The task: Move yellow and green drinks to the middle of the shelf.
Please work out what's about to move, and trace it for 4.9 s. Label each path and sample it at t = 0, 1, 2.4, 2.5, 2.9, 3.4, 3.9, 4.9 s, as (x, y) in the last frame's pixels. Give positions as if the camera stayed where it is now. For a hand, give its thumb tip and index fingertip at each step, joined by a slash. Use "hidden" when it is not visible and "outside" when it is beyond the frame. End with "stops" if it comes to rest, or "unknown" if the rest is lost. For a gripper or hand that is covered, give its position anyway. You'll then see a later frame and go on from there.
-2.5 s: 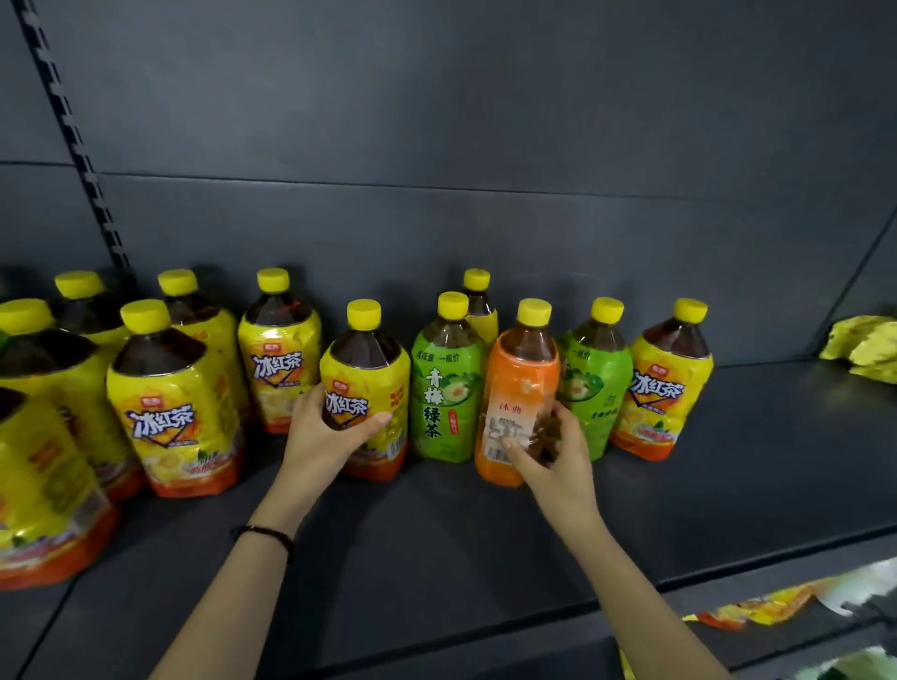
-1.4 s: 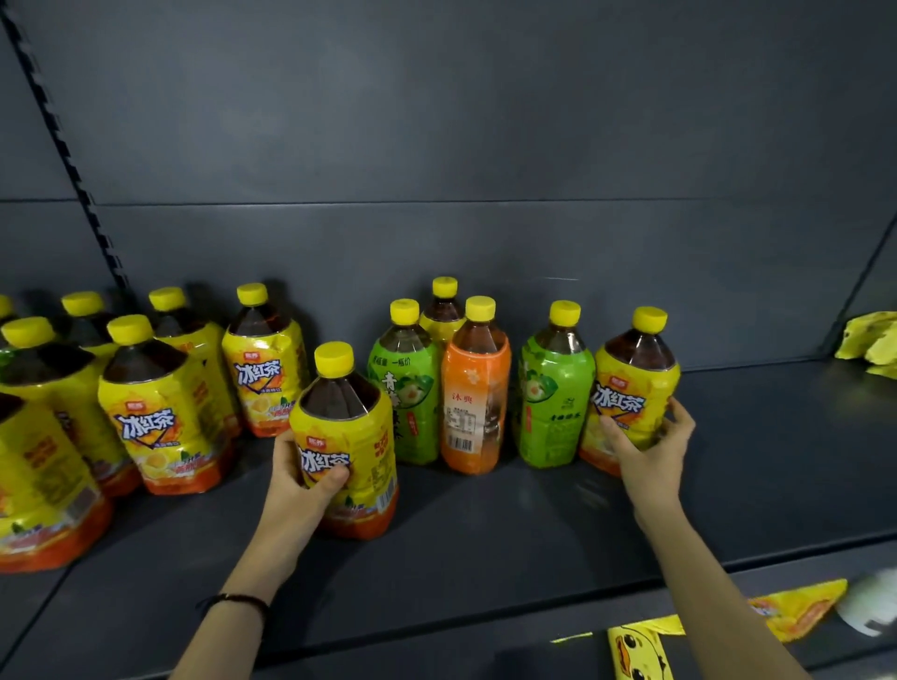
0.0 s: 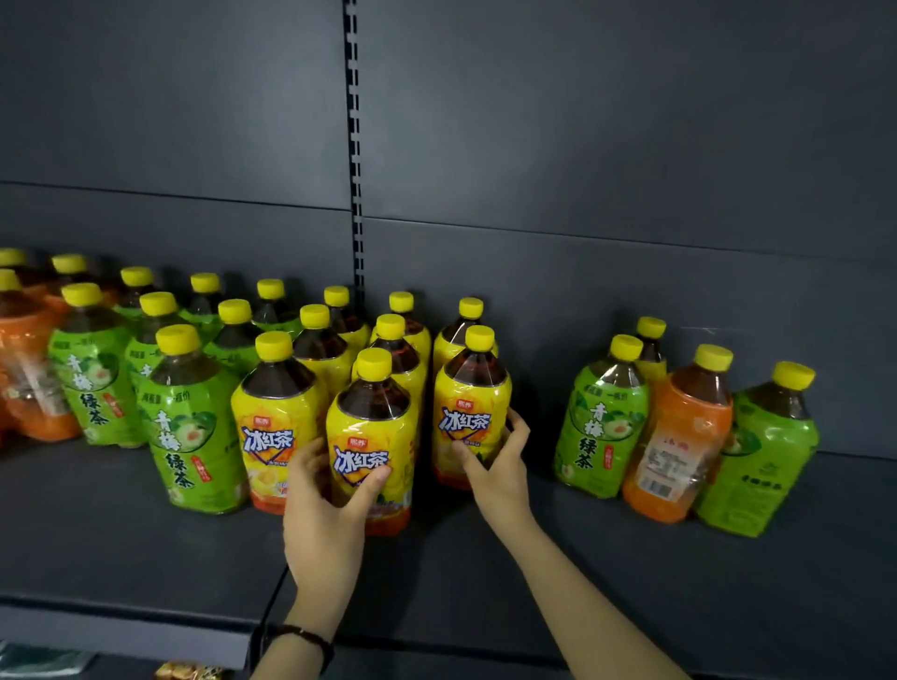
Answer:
green plum tea bottle: (604, 419) (604, 419) (604, 419) (604, 419) (606, 419) (607, 433) (610, 465) (180, 538)
green plum tea bottle: (761, 453) (761, 453) (761, 453) (761, 453) (760, 452) (786, 470) (772, 496) (365, 515)
left hand: (387, 471)/(333, 442) (378, 473)/(260, 437) (546, 479)/(524, 448) (566, 450)/(533, 416) (623, 421)/(567, 384) (635, 451)/(571, 409) (646, 492)/(563, 434) (222, 556)/(125, 499)
right hand: (453, 444)/(500, 409) (440, 440)/(485, 415) (708, 534)/(720, 513) (749, 522)/(769, 500) (759, 472)/(784, 410) (818, 506)/(808, 454) (783, 550)/(784, 475) (341, 588)/(383, 481)

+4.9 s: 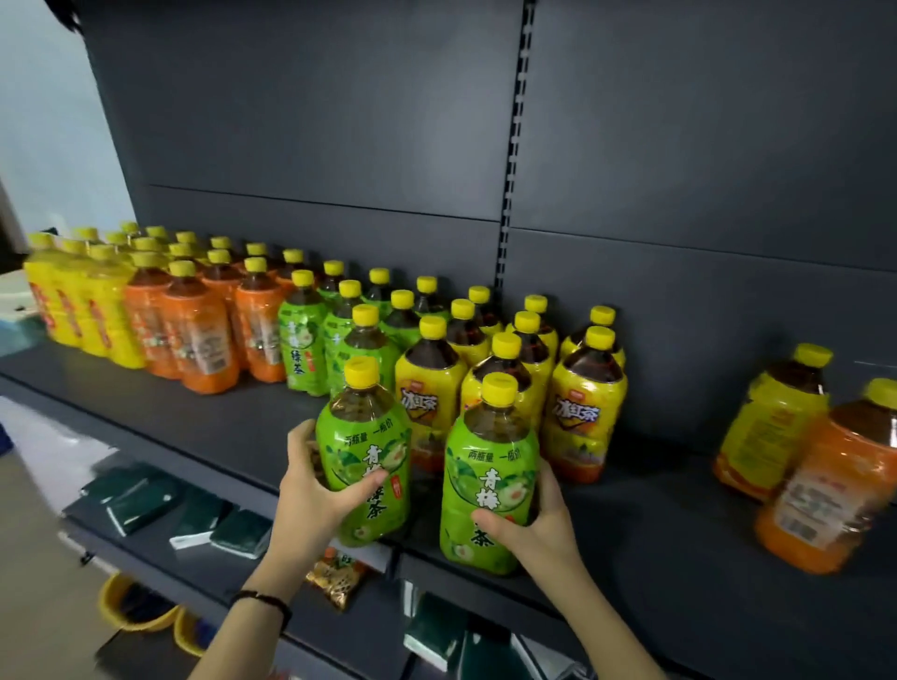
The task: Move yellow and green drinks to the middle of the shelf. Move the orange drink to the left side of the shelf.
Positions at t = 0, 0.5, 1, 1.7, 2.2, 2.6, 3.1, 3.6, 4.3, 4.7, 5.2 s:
green plum tea bottle: (364, 453) (233, 415) (177, 370) (170, 353) (225, 342) (232, 345) (235, 342) stops
green plum tea bottle: (491, 475) (337, 441) (280, 395) (253, 366) (301, 360) (294, 358) (316, 366) (308, 367) stops
left hand: (390, 473)/(331, 419) (259, 434)/(213, 392) (196, 383)/(169, 350) (202, 380)/(180, 338) (250, 365)/(241, 334) (244, 380)/(248, 333) (245, 379)/(255, 347) (246, 418)/(244, 419) (534, 547)/(539, 527) (662, 562)/(657, 517) (662, 563)/(656, 519)
right hand: (470, 523)/(509, 451) (309, 481)/(358, 419) (257, 420)/(313, 384) (237, 364)/(272, 307) (280, 357)/(325, 315) (277, 390)/(313, 375) (299, 399)/(334, 408) (300, 439)/(316, 425) (654, 637)/(712, 612) (790, 579)/(848, 567) (784, 461)/(894, 466)

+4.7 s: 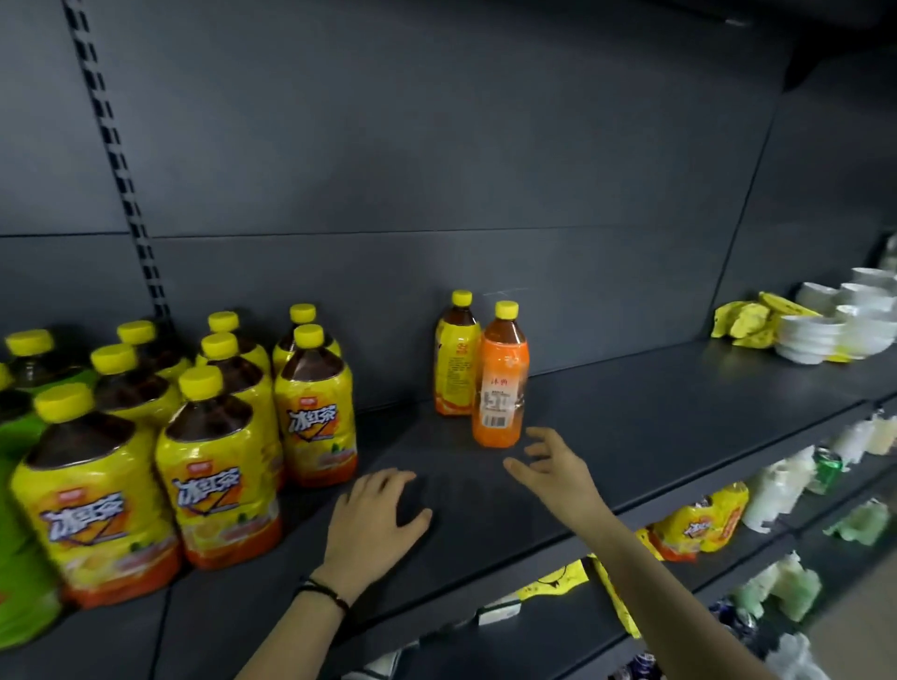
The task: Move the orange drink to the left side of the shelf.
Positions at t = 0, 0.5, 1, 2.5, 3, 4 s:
orange tea bottle: (500, 376) (502, 375) (493, 457) outside outside outside
left hand: (433, 506)/(416, 471) (433, 506)/(416, 472) (453, 501)/(421, 486) outside outside outside
right hand: (504, 460)/(525, 431) (473, 380)/(521, 355) (497, 488)/(521, 425) outside outside outside

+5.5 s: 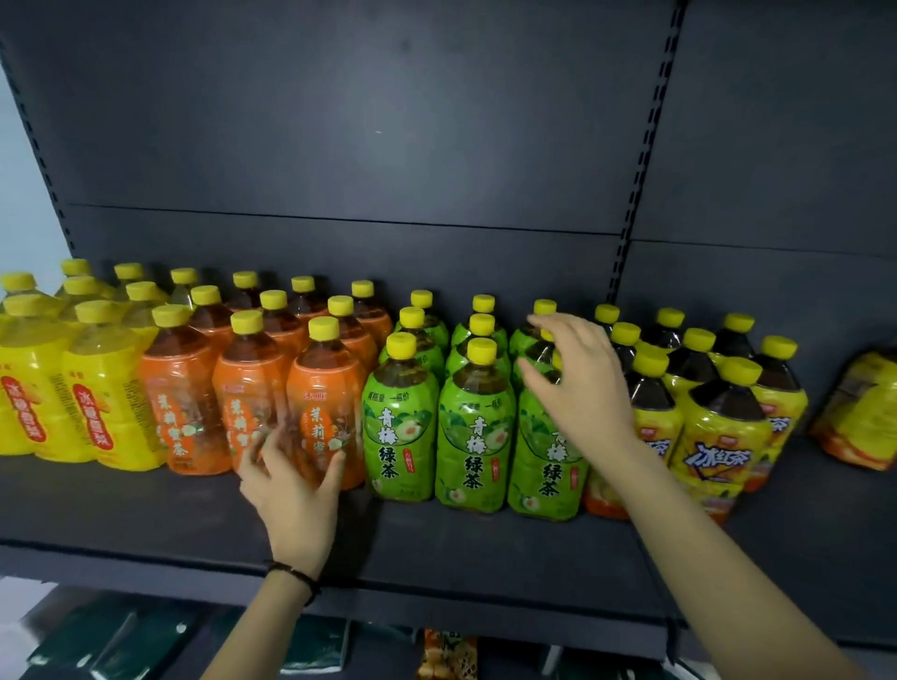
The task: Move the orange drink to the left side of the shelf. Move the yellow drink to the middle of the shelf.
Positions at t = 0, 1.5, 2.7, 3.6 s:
orange tea bottle: (328, 405) hidden (688, 438) (688, 438)
yellow iced tea bottle: (865, 407) outside (878, 431) (811, 460)
left hand: (343, 454)/(282, 425) (770, 567)/(728, 543) (778, 565)/(734, 545) (672, 466)/(544, 434)
right hand: (521, 358)/(532, 314) (888, 456)/outside (875, 461)/(867, 425) (797, 503)/(819, 427)

